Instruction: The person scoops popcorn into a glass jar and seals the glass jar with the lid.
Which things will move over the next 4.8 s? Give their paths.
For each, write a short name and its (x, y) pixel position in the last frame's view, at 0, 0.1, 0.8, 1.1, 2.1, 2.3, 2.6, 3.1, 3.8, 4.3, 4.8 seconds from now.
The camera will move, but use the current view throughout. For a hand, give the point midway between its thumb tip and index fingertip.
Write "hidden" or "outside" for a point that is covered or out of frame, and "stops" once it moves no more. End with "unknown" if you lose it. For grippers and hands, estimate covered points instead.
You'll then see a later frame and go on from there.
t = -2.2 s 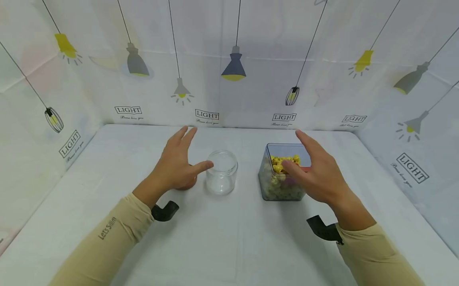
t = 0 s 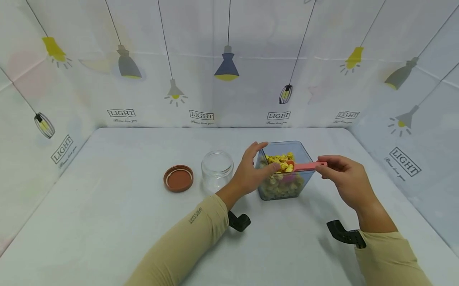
pink plastic scoop: (296, 168) (296, 167) (294, 161) (297, 159) (294, 161) (293, 160) (293, 160) (295, 158) (289, 158) (293, 157) (297, 154)
right hand: (321, 163) (320, 162) (318, 152) (319, 149) (311, 154) (311, 153) (311, 153) (314, 150) (309, 151) (313, 150) (318, 150)

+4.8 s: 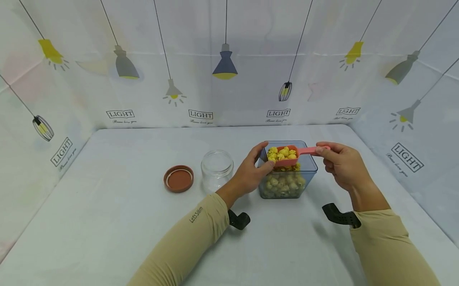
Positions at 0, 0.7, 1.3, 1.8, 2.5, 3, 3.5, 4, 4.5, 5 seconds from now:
pink plastic scoop: (297, 153) (302, 150) (303, 147) (298, 142) (275, 140) (261, 142) (251, 143) (244, 145) (240, 148) (240, 148)
left hand: (275, 151) (275, 151) (276, 146) (260, 140) (225, 141) (218, 152) (221, 160) stops
right hand: (318, 147) (325, 145) (328, 142) (323, 138) (302, 134) (287, 134) (277, 134) (268, 135) (261, 137) (260, 137)

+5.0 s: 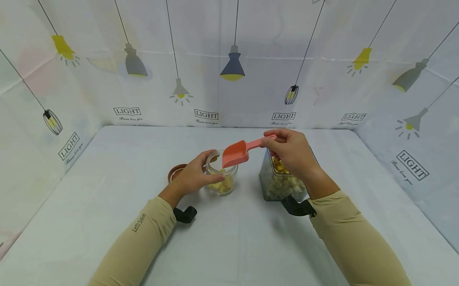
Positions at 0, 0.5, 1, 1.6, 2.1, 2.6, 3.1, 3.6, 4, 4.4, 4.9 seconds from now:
pink plastic scoop: (246, 149) (249, 147) (276, 142) (323, 144) (328, 148) (324, 149) (321, 150) (305, 152) (302, 152) (300, 156) (295, 159)
left hand: (227, 164) (227, 164) (227, 154) (257, 146) (280, 150) stops
right hand: (267, 139) (272, 138) (303, 135) (351, 139) (353, 142) (348, 139) (341, 139) (320, 143) (317, 143) (317, 145) (312, 151)

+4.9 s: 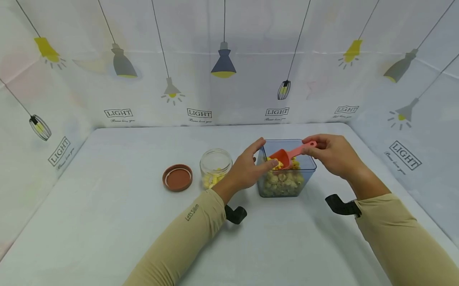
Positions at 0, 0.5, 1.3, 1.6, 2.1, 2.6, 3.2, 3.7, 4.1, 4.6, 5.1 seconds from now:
pink plastic scoop: (289, 155) (290, 155) (288, 155) (291, 151) (295, 150) (299, 148) (301, 147) (300, 142) (290, 137) (270, 137) (252, 141)
right hand: (305, 146) (307, 147) (307, 145) (312, 144) (317, 143) (320, 143) (323, 142) (324, 137) (316, 132) (294, 130) (277, 132)

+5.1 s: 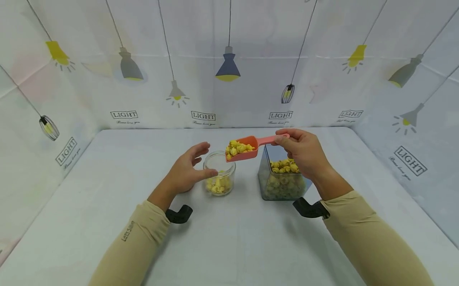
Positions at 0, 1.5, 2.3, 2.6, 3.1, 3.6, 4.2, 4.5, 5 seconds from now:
pink plastic scoop: (255, 144) (245, 148) (245, 148) (245, 148) (247, 147) (270, 141) (309, 141) (319, 145) (322, 146)
right hand: (280, 135) (266, 137) (267, 138) (267, 138) (270, 137) (296, 132) (334, 135) (347, 138) (347, 136)

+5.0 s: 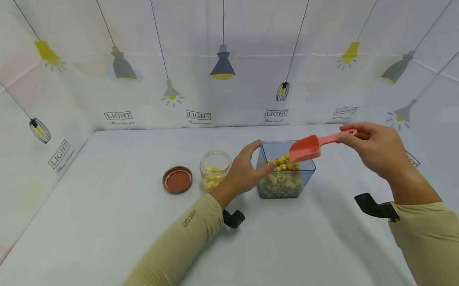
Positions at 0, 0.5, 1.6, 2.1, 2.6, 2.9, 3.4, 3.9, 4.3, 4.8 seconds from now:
pink plastic scoop: (318, 144) (311, 143) (303, 145) (301, 150) (295, 156) (296, 157) (294, 159) (289, 158) (294, 154) (293, 154)
right hand: (342, 134) (329, 130) (309, 131) (311, 135) (302, 144) (306, 145) (309, 149) (307, 150) (313, 148) (313, 148)

